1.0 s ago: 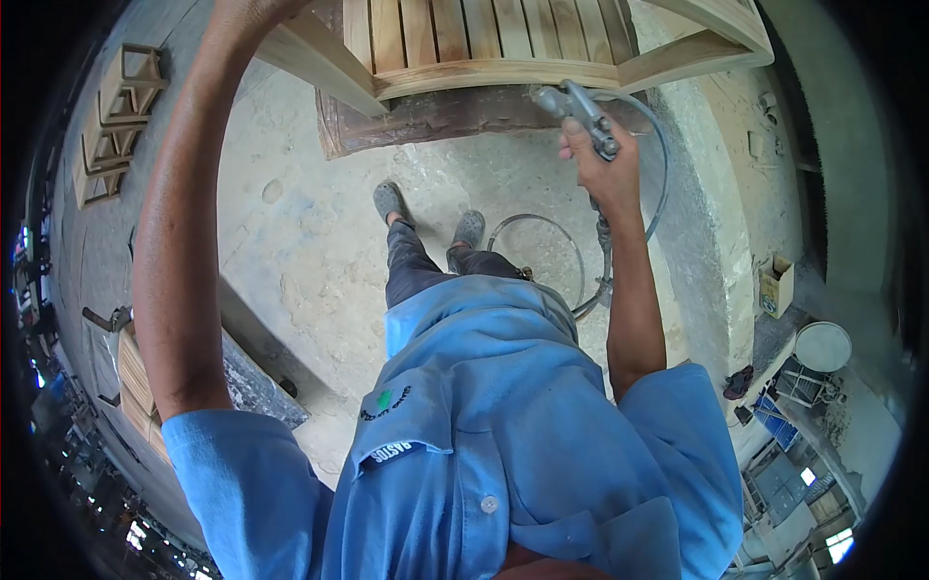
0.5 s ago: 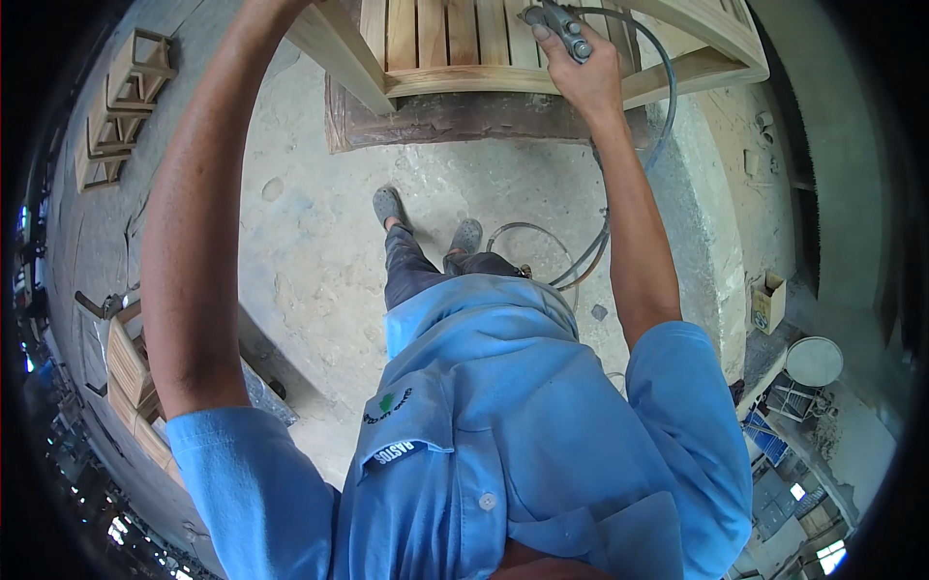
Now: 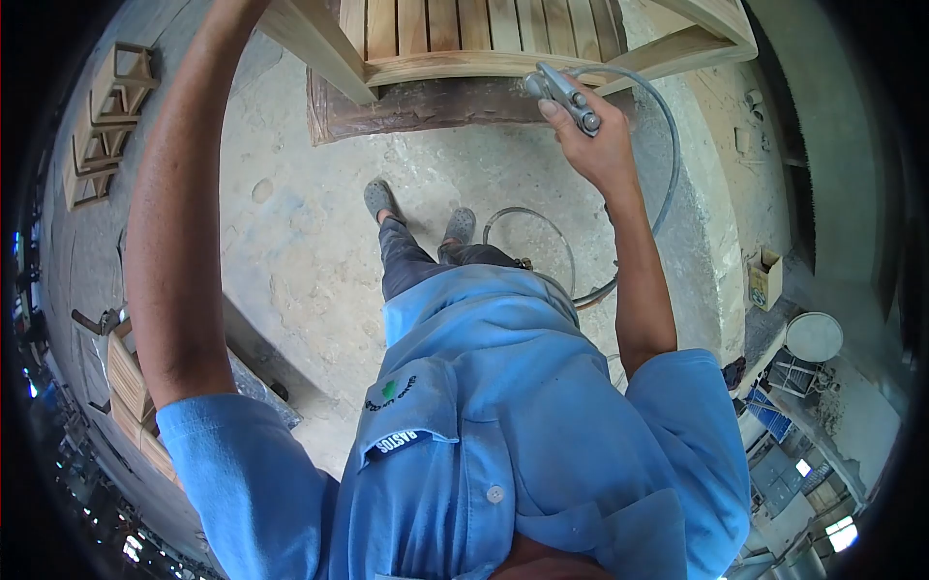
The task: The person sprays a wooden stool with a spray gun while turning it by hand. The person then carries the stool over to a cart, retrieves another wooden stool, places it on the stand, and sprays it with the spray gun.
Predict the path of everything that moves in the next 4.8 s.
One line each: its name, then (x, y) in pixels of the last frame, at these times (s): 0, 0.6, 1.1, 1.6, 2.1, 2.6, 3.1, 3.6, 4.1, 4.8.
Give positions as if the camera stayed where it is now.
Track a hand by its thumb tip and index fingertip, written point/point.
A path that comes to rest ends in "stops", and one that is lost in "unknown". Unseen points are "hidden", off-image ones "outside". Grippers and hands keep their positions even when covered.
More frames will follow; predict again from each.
wooden slatted stool: (479, 26) (478, 19) (490, 6) (487, 4) (484, 5) outside (496, 4) outside outside outside
metal spray gun with hose: (565, 96) (576, 84) (584, 31) (583, 26) (600, 90) (542, 91) (637, 105) (611, 15) (599, 13) (607, 13)
right hand: (541, 102)/(554, 75) (554, 90)/(568, 62) (562, 33)/(580, 12) (562, 34)/(579, 12) (581, 95)/(593, 71) (527, 98)/(546, 74) (614, 103)/(632, 90) (586, 11)/(601, 4) (571, 8)/(592, 7) (581, 10)/(601, 10)

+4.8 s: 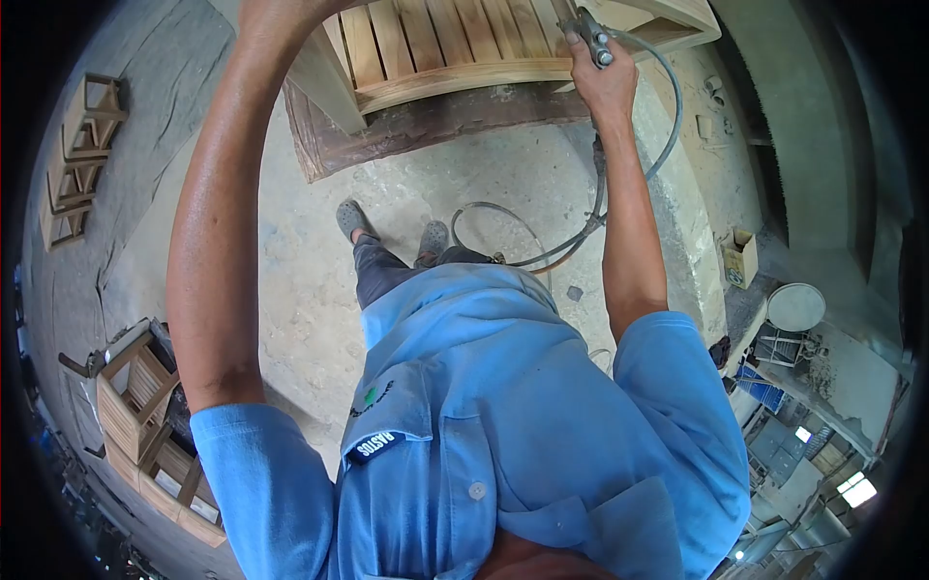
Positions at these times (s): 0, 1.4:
metal spray gun with hose: (591, 36) (619, 65)
right hand: (568, 35)/(584, 32) (596, 63)/(608, 65)

